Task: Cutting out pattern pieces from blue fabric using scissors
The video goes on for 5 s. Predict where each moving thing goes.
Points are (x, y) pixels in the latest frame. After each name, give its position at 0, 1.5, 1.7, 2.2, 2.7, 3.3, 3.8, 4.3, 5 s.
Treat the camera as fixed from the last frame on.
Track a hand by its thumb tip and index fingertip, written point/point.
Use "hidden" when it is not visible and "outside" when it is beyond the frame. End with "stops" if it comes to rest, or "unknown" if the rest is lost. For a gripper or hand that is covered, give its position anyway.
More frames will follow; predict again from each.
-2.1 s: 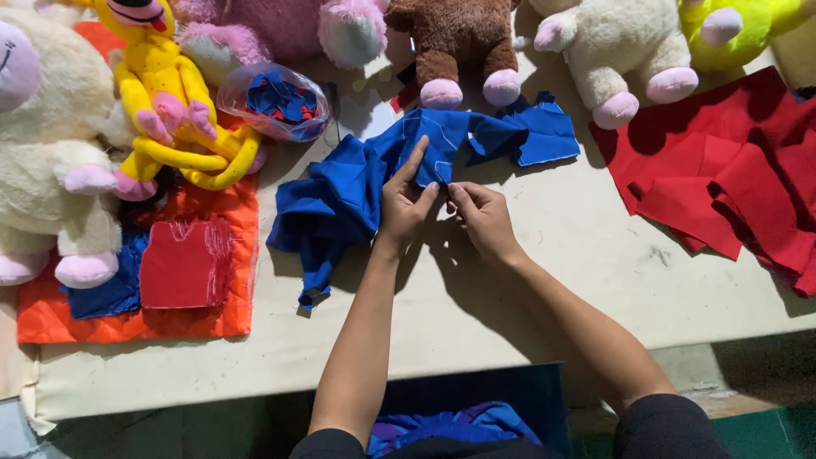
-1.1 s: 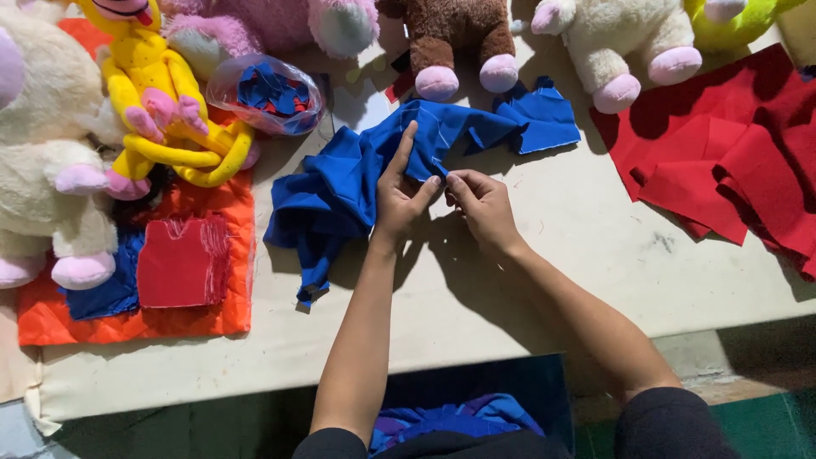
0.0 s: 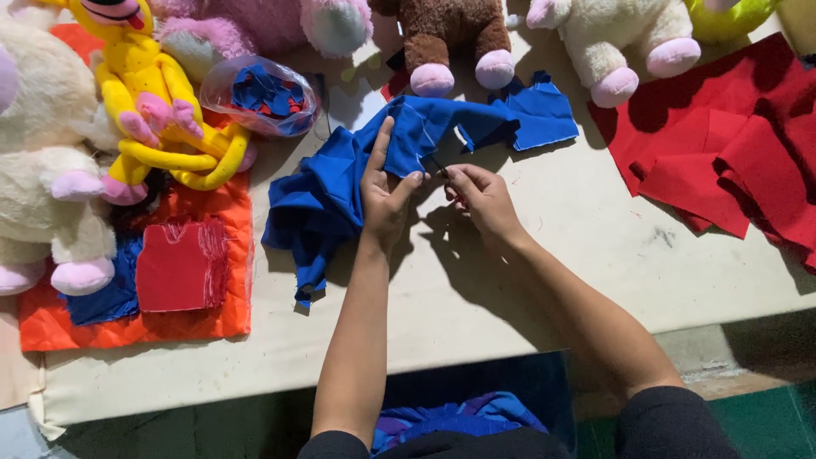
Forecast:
small black scissors: (442, 172) (441, 170) (435, 173) (446, 191) (441, 186) (441, 186) (442, 187) (443, 196) (444, 209)
left hand: (421, 173)/(381, 117) (420, 174)/(397, 129) (417, 173)/(397, 127) (419, 175)/(396, 125) (429, 182)/(407, 124) (435, 186)/(410, 125) (438, 192)/(415, 127) (439, 208)/(425, 137) (443, 232)/(444, 159)
right hand: (453, 172)/(441, 175) (448, 170)/(432, 170) (440, 171)/(426, 176) (446, 181)/(437, 193) (443, 178)/(434, 194) (442, 177)/(437, 195) (442, 178)/(441, 200) (440, 186)/(450, 211) (441, 203)/(457, 226)

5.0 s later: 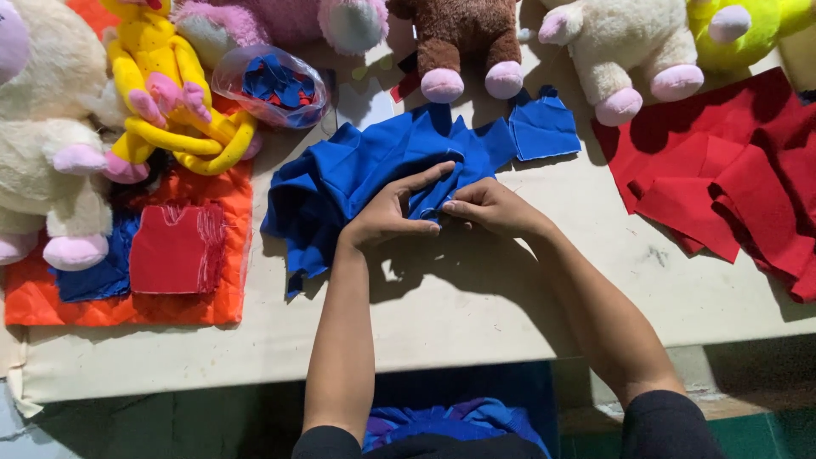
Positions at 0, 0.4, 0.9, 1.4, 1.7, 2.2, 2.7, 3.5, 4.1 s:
small black scissors: (445, 212) (442, 215) (448, 214) (468, 188) (468, 184) (471, 181) (502, 168) (528, 139) (531, 141)
left hand: (443, 234)/(449, 162) (442, 240)/(453, 167) (442, 243)/(452, 162) (408, 264)/(428, 223) (348, 153)/(356, 142) (444, 234)/(431, 255) (431, 183)/(428, 206) (420, 175)/(414, 164) (450, 148)/(445, 152)
right hand: (443, 206)/(457, 229) (442, 212)/(460, 232) (449, 205)/(460, 224) (464, 205)/(453, 180) (458, 194)/(451, 176) (471, 201)/(463, 172) (493, 177)/(483, 167) (507, 146)/(504, 136) (516, 138)/(511, 131)

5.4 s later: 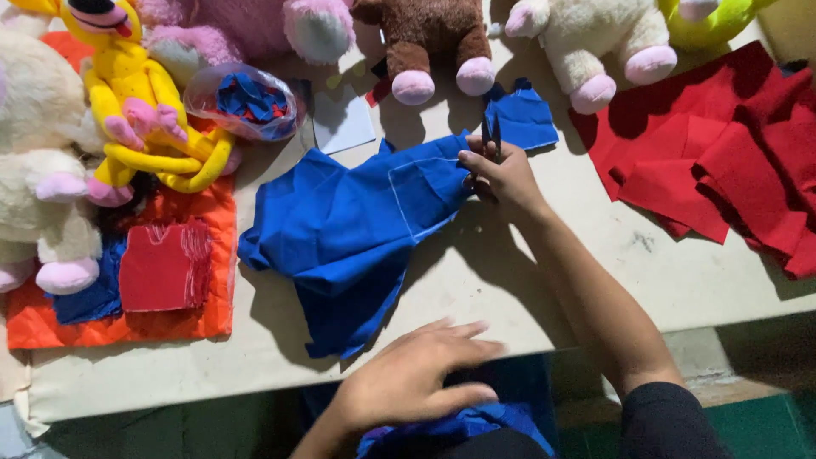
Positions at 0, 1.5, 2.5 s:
large blue fabric with chalk outlines: (351, 229) (354, 254) (358, 254)
small black scissors: (491, 144) (471, 158) (463, 180)
left hand: (494, 398)/(504, 353) (424, 177)/(426, 167) (423, 172)/(430, 161)
right hand: (460, 153)/(462, 143) (440, 178)/(441, 166) (458, 166)/(453, 187)

